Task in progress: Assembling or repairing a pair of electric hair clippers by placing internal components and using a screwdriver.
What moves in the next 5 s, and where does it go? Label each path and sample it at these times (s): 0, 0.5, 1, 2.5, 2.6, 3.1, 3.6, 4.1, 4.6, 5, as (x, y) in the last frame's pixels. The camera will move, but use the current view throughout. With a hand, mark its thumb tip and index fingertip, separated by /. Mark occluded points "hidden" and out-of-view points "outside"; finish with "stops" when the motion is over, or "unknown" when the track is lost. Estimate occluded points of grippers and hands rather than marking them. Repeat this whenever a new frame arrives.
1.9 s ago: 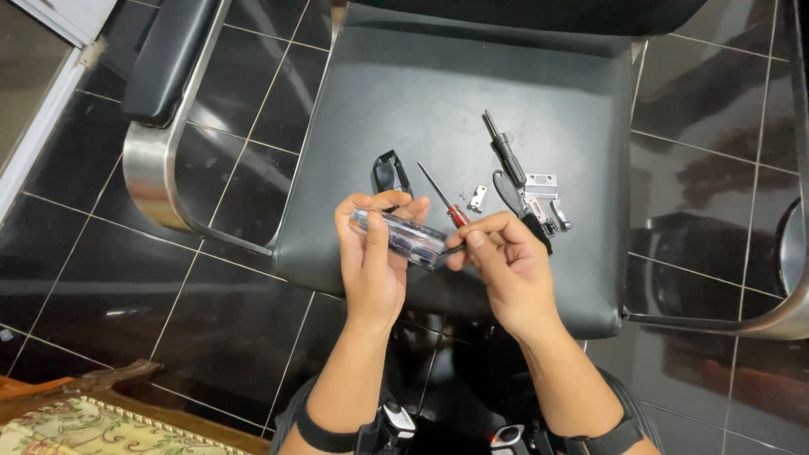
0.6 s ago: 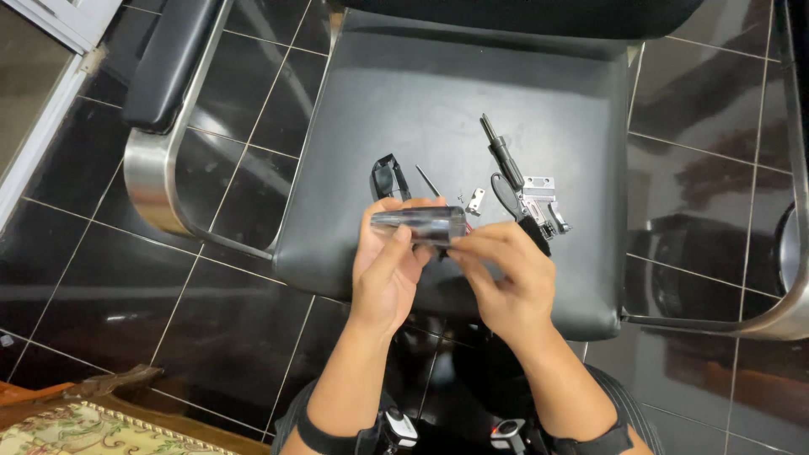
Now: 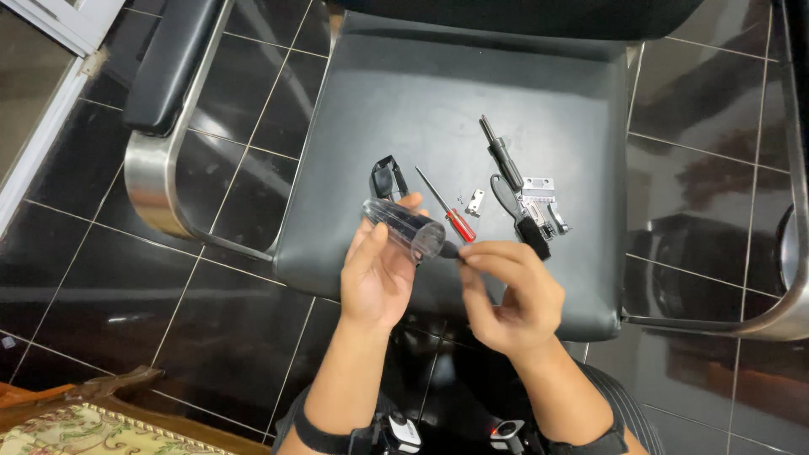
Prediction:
small black cleaning brush: (455, 253) (438, 260) (432, 259) (448, 280) (451, 280) (453, 279) (453, 280) (454, 283) (442, 287) (437, 288)
left hand: (378, 224)/(393, 197) (381, 232)/(395, 186) (378, 223)/(394, 182) (384, 222)/(391, 183) (387, 223)/(398, 189) (385, 223)/(390, 184) (388, 223)/(393, 186) (383, 222)/(383, 179) (378, 216)/(396, 185) (372, 218)/(390, 190)
right hand: (471, 265)/(478, 256) (451, 270)/(459, 271) (445, 268)/(449, 265) (436, 276)/(450, 275) (435, 272)/(450, 273) (435, 271)/(444, 267) (434, 272)/(445, 270) (441, 282)/(457, 281) (427, 282)/(440, 279) (427, 288)/(437, 285)

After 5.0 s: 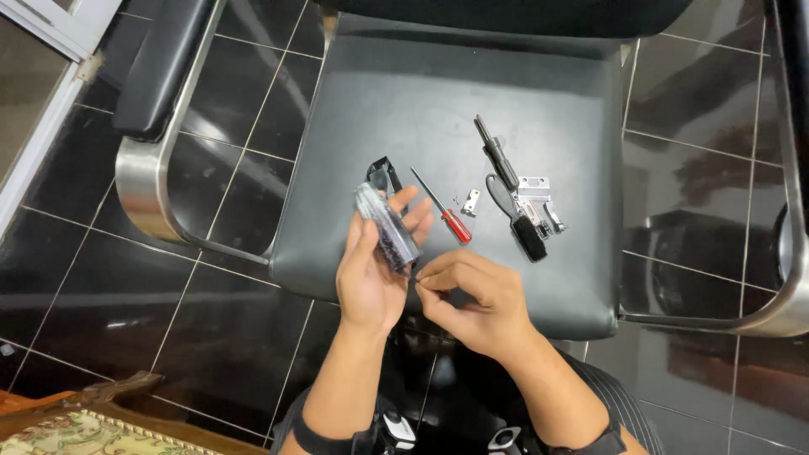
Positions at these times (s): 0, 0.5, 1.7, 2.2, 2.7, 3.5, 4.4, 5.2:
translucent plastic clipper housing: (387, 229) (383, 224) (357, 229) (360, 229) (368, 229) (371, 228) (366, 228) (378, 223)
black hair clipper body: (383, 174) (383, 174) (383, 174) (383, 174) (383, 174) (383, 199) (397, 202) (445, 209)
small black cleaning brush: (432, 288) (429, 265) (476, 234) (479, 238) (479, 238) (479, 238) (479, 238) hidden
left hand: (366, 219)/(384, 189) (352, 213)/(380, 187) (329, 221)/(353, 200) (329, 218)/(351, 213) (344, 220)/(354, 220) (345, 218)/(355, 215) (338, 219)/(349, 217) (351, 215)/(365, 214)
right hand: (422, 288)/(432, 284) (435, 272)/(443, 268) (470, 241)/(481, 233) (416, 261)/(427, 244) (413, 270)/(428, 247) (393, 247)/(412, 211) (409, 226)/(422, 214) (480, 211)/(440, 217)

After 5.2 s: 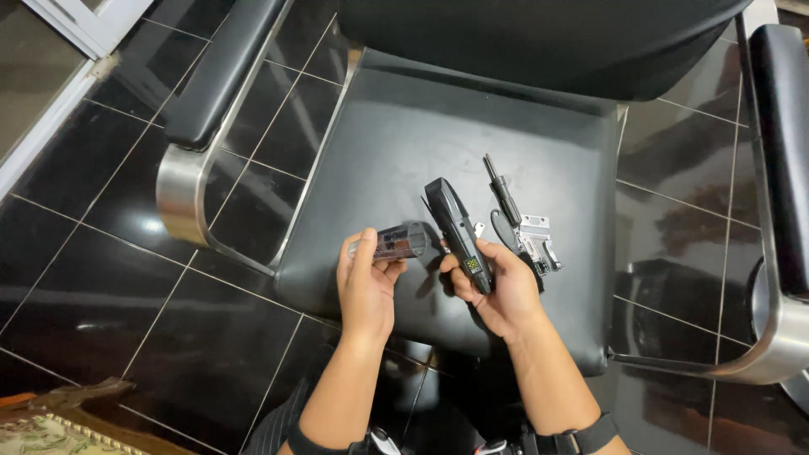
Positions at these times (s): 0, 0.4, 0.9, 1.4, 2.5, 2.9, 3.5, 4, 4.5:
translucent plastic clipper housing: (391, 243) (403, 237) (375, 224) (402, 222) stops
black hair clipper body: (458, 235) (471, 232) (479, 231) (504, 225) (454, 241) (449, 240) (466, 230) stops
left hand: (366, 233)/(377, 234) (377, 235)/(387, 236) (373, 236)/(361, 215) (405, 256)/(388, 214) (442, 255)/(441, 245) (437, 252)/(439, 248) (437, 267)/(434, 265) (433, 260)/(428, 262) (434, 263)/(432, 256)
right hand: (484, 241)/(446, 243) (495, 238)/(453, 239) (503, 236)/(466, 229) (527, 228)/(486, 218) (478, 246)/(451, 247) (472, 250)/(448, 243) (486, 241)/(462, 240) stops

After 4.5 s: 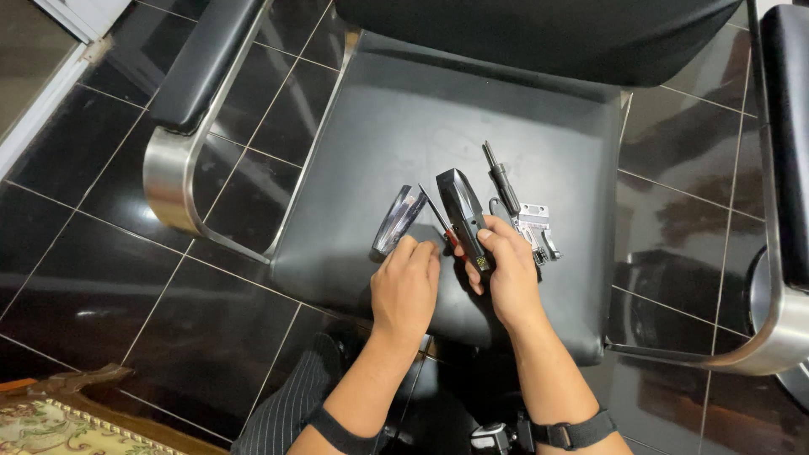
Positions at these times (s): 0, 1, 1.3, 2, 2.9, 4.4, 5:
translucent plastic clipper housing: (399, 220) (399, 220) (408, 213) (442, 262) (473, 289) (452, 271) (469, 277)
black hair clipper body: (464, 222) (475, 223) (479, 224) (516, 231) (531, 230) (471, 242) (491, 257)
left hand: (435, 255)/(433, 249) (423, 235)/(384, 197) (408, 235)/(392, 205) (460, 283)/(459, 245) (493, 316)/(484, 273) (469, 283)/(471, 240) (486, 296)/(481, 254)
right hand: (485, 233)/(462, 230) (494, 230)/(472, 231) (497, 230)/(470, 224) (543, 217)/(492, 209) (563, 215)/(518, 200) (480, 253)/(454, 229) (550, 215)/(485, 230)

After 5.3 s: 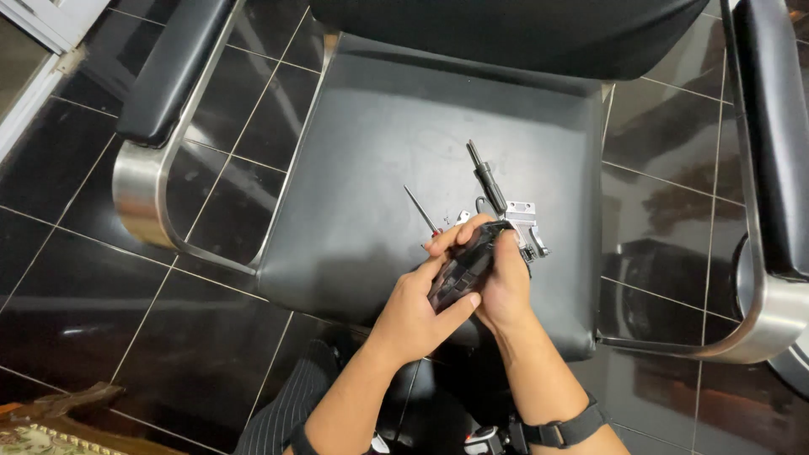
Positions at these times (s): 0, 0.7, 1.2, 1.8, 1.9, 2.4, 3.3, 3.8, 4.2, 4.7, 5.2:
translucent plastic clipper housing: (455, 281) (449, 283) (447, 282) (459, 289) (465, 293) (460, 294) (378, 266) (386, 262) (397, 254) (410, 250) (411, 252)
black hair clipper body: (471, 259) (460, 261) (457, 262) (477, 266) (482, 273) (476, 272) (367, 240) (378, 241) (386, 238) (399, 241) (401, 241)
left hand: (475, 298)/(462, 259) (466, 304)/(462, 254) (463, 305)/(462, 262) (477, 317)/(467, 267) (481, 321)/(468, 279) (474, 319)/(468, 316) (347, 228)/(383, 227) (356, 235)/(393, 216) (362, 230)/(392, 230) (374, 231)/(409, 237) (381, 234)/(415, 241)
right hand: (513, 228)/(466, 242) (473, 231)/(451, 247) (469, 232)/(449, 247) (521, 239)/(479, 218) (505, 239)/(481, 215) (471, 234)/(469, 232) (437, 261)/(433, 242) (433, 258)/(430, 250) (437, 249)/(440, 243) (438, 270)/(450, 261) (427, 275)/(440, 265)

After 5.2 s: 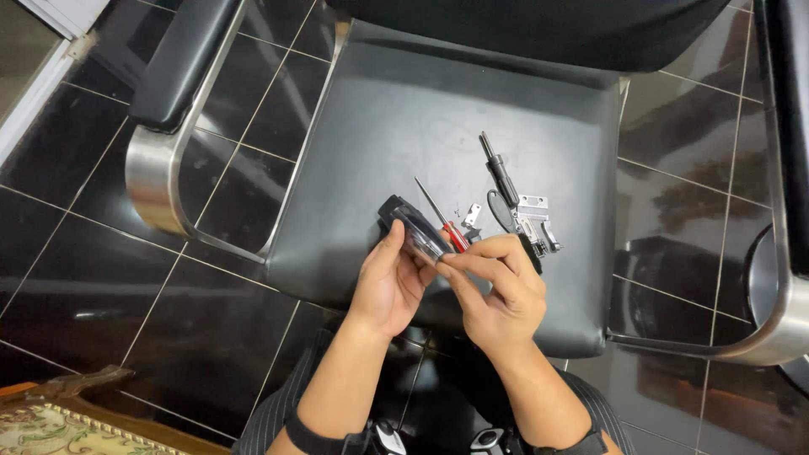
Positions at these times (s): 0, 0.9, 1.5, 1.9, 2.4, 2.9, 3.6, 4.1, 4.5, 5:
left hand: (393, 223)/(427, 230) (402, 226)/(422, 226) (423, 239)/(424, 225) (419, 234)/(432, 231) (422, 235)/(433, 230) (424, 237)/(432, 231) (438, 251)/(437, 230) (436, 249)/(443, 235) (434, 248)/(439, 239) (429, 246)/(437, 237)
right hand: (440, 264)/(454, 254) (438, 263)/(449, 251) (440, 257)/(454, 249) (441, 259)/(449, 247) (445, 254)/(454, 247) (444, 253)/(457, 247) (449, 253)/(457, 245) (450, 252)/(455, 242) (451, 252)/(455, 240) (478, 235)/(470, 235)

